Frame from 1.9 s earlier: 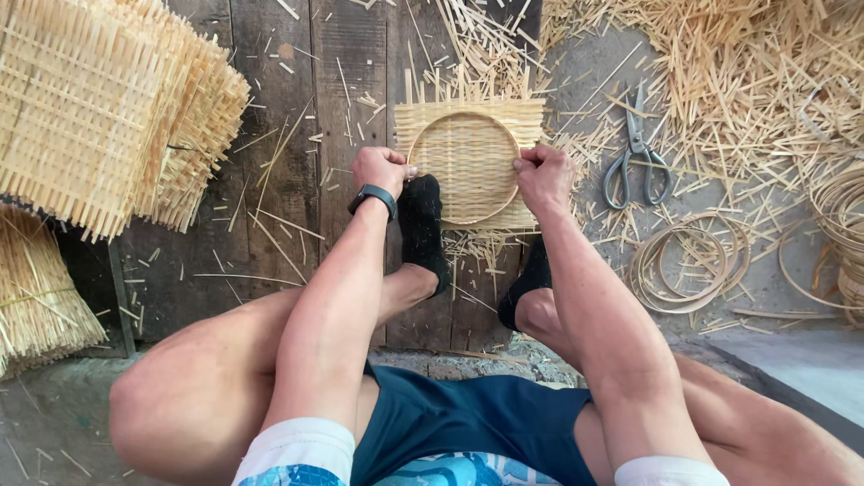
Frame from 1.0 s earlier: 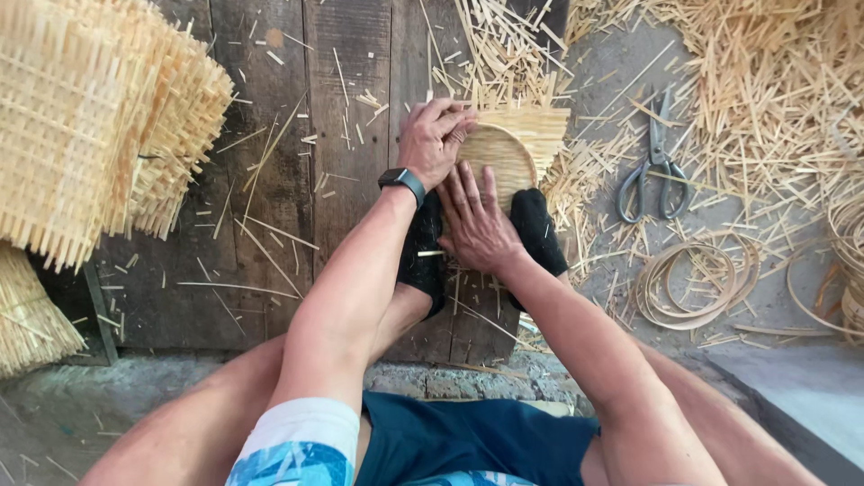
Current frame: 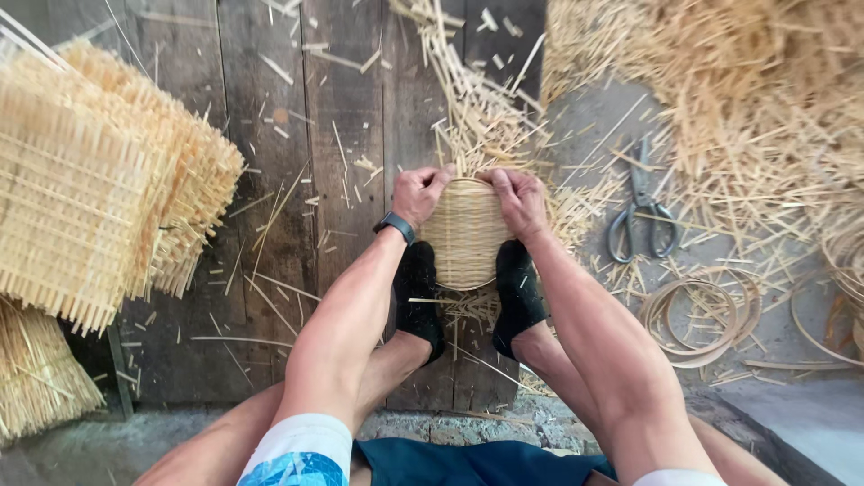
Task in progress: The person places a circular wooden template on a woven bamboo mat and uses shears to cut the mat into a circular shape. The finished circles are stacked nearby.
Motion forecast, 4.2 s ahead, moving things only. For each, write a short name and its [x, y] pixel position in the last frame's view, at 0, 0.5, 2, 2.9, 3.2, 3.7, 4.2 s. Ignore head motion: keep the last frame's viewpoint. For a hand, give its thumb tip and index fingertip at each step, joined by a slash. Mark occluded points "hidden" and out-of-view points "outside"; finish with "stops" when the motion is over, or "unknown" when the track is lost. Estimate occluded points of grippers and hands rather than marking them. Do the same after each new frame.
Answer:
round wooden template: hidden [479, 244] [496, 236] stops
metal shears: [641, 208] [641, 208] [560, 224] [567, 229] [585, 234] [575, 231] [566, 220]
woven bamboo mat: [467, 232] [516, 259] hidden hidden hidden hidden hidden
left hand: [456, 169]/[451, 175] [456, 272]/[468, 274] [508, 260]/[499, 199] [507, 273]/[502, 205] [516, 270]/[501, 200] [509, 277]/[515, 207] [517, 271]/[511, 207]
right hand: [493, 168]/[483, 172] [666, 264]/[669, 262] [576, 231]/[595, 225] [578, 234]/[593, 226] [590, 251]/[614, 228] [585, 239]/[598, 233] [572, 236]/[601, 213]

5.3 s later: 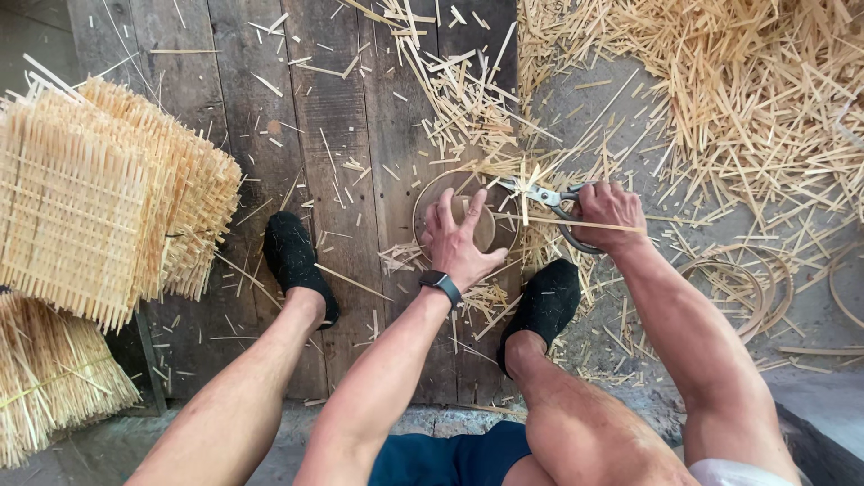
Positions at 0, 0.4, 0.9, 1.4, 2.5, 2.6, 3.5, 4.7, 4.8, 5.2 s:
round wooden template: [463, 221] [464, 225] [469, 231] [475, 236] [464, 226] [464, 224] [560, 241] [460, 192] stops
metal shears: [553, 200] [563, 196] [618, 166] [653, 157] stops
bamboo ring: [463, 221] [464, 225] [469, 231] [476, 233] [465, 226] [465, 224] [436, 256] hidden hidden hidden
woven bamboo mat: [67, 216] [67, 216] [67, 216] [67, 216] [67, 216] [67, 216] [67, 216] [23, 260] [29, 252] outside
left hand: [497, 257]/[480, 194] [473, 267]/[496, 218] [484, 215]/[469, 174] [491, 183]/[474, 183] [445, 257]/[450, 256] [443, 254]/[448, 253] [394, 236]/[393, 246] [173, 234]/[68, 202] [171, 245]/[81, 212] [60, 188]/[53, 157]
right hand: [575, 207]/[585, 197] [578, 205]/[597, 207] [616, 200]/[646, 191] [518, 219]/[523, 216] [506, 251]/[509, 253] [505, 250]/[508, 253] [584, 260]/[572, 232] [519, 232]/[509, 229] [520, 235]/[511, 232] [527, 225]/[515, 225]

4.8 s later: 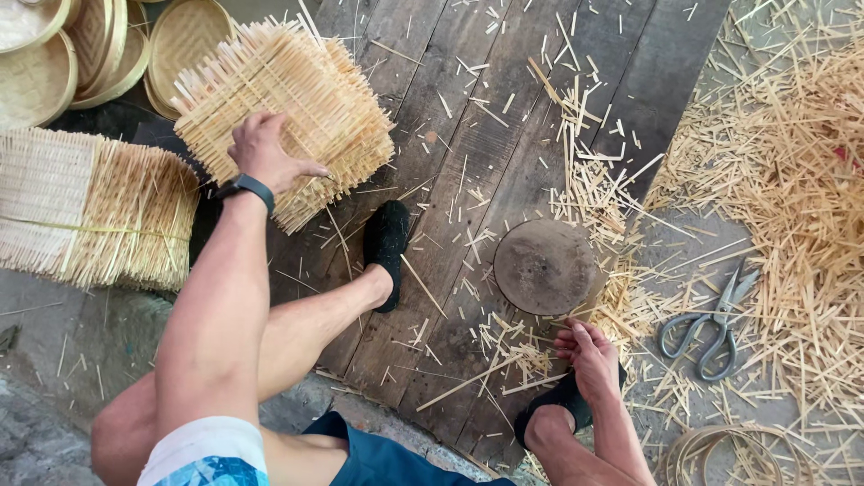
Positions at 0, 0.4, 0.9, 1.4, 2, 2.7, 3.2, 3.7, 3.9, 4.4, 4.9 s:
woven bamboo mat: [270, 121] [295, 71] [568, 265] [563, 251] [564, 261] stops
bamboo ring: hidden hidden hidden hidden hidden [762, 474] [747, 463] outside [774, 349] [619, 411] [624, 296]
left hand: [326, 176]/[286, 118] [319, 95]/[329, 74] [521, 280]/[524, 241] [503, 235]/[494, 219] [486, 193]/[476, 175] [501, 187]/[496, 174] [511, 191]/[506, 179] [661, 291]/[656, 276] [679, 272]/[701, 285] [636, 255]/[627, 334] [581, 220]/[591, 235]
right hand: [579, 327]/[569, 322] [594, 320]/[580, 316] [595, 293]/[600, 285] [693, 352]/[701, 352] [780, 454]/[780, 449] [724, 432]/[756, 446] [682, 447]/[681, 447] outside [737, 471]/[733, 441] [631, 347]/[638, 321] [748, 289]/[709, 281]

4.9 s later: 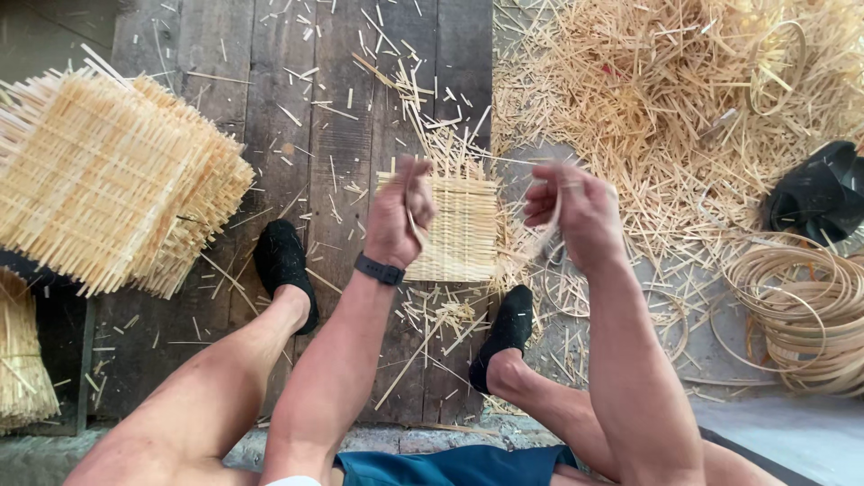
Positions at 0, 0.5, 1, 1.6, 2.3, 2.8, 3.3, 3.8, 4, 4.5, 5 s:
round wooden template: hidden hidden hidden hidden hidden hidden hidden hidden hidden [463, 226] [432, 240]
woven bamboo mat: [445, 227] [445, 227] [445, 227] [445, 227] [445, 227] [433, 217] [450, 200] [436, 217] [438, 222] [497, 248] hidden
bamboo ring: [482, 216] [467, 244] [440, 218] [432, 229] [434, 232] [433, 230] [442, 221] [437, 228] [438, 232] hidden hidden
bamboo ring: hidden [587, 276] [587, 276] [587, 276] [587, 276] [587, 276] [587, 276] [587, 276] [587, 276] [587, 276] [650, 323]
left hand: [421, 168]/[437, 179] [426, 181]/[411, 202] [383, 191]/[381, 195] [391, 226]/[382, 222] [391, 225]/[385, 223] [393, 223]/[382, 215] [433, 181]/[434, 177] [431, 175]/[435, 178] [433, 180]/[427, 191] [448, 263]/[457, 255] [462, 251]/[421, 211]
right hand: [557, 170]/[533, 177] [517, 193]/[533, 226] [492, 219]/[496, 213] [480, 232]/[485, 224] [481, 236]/[486, 230] [460, 231]/[485, 208] [419, 261]/[416, 212] [454, 184]/[451, 183] [459, 179]/[450, 185] [622, 263]/[627, 268] [606, 330]/[616, 321]

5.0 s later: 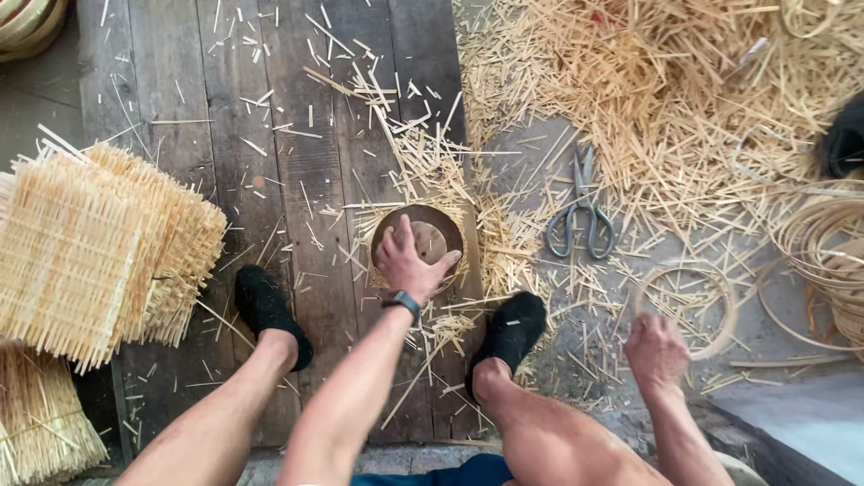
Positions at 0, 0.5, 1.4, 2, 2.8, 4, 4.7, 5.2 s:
round wooden template: [417, 246] [425, 243] [438, 245] [439, 248] stops
metal shears: [582, 207] [586, 207] [517, 253] [511, 233] [513, 234] [511, 230] [510, 230] [503, 229]
bamboo ring: [684, 311] [720, 339] stops
left hand: [452, 252]/[402, 216] [446, 273]/[440, 211] [466, 269]/[437, 217] [449, 286]/[458, 225] [457, 281]/[445, 225] [445, 291]/[461, 230] [473, 275]/[454, 216] [465, 282]/[461, 223]
right hand: [631, 320]/[644, 309] [573, 245]/[601, 232] [512, 269]/[548, 261] [522, 244]/[546, 232] [534, 244]/[548, 231] [529, 242]/[547, 229] [520, 249]/[546, 228] [517, 245]/[540, 225]

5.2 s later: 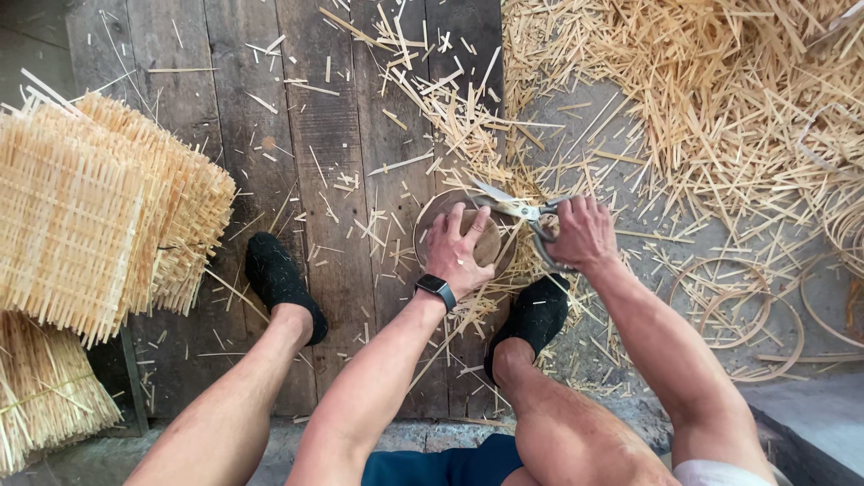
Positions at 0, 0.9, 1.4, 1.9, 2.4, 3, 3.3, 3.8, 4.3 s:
round wooden template: [464, 239] [465, 254] [461, 249] [463, 227] [461, 227] [484, 251] [552, 239] [479, 248] [446, 241]
metal shears: [532, 215] [612, 203] stops
bamboo ring: [464, 239] [465, 254] [461, 249] [463, 230] [451, 220] [429, 251] [414, 245] hidden hidden
left hand: [488, 270]/[488, 208] [465, 203]/[456, 202] [416, 239]/[409, 240] [422, 256]/[429, 256] [430, 258]/[429, 247] [402, 217]/[405, 216] [377, 245]/[376, 256] [449, 234]/[451, 236] [180, 233]/[79, 196]
right hand: [542, 230]/[567, 209] [503, 240]/[508, 239] [507, 255]/[510, 255] [507, 258]/[505, 256] [496, 244]/[505, 234] [490, 272]/[503, 238] [558, 259]/[569, 223] [517, 242]/[494, 234] [478, 246]/[475, 250]

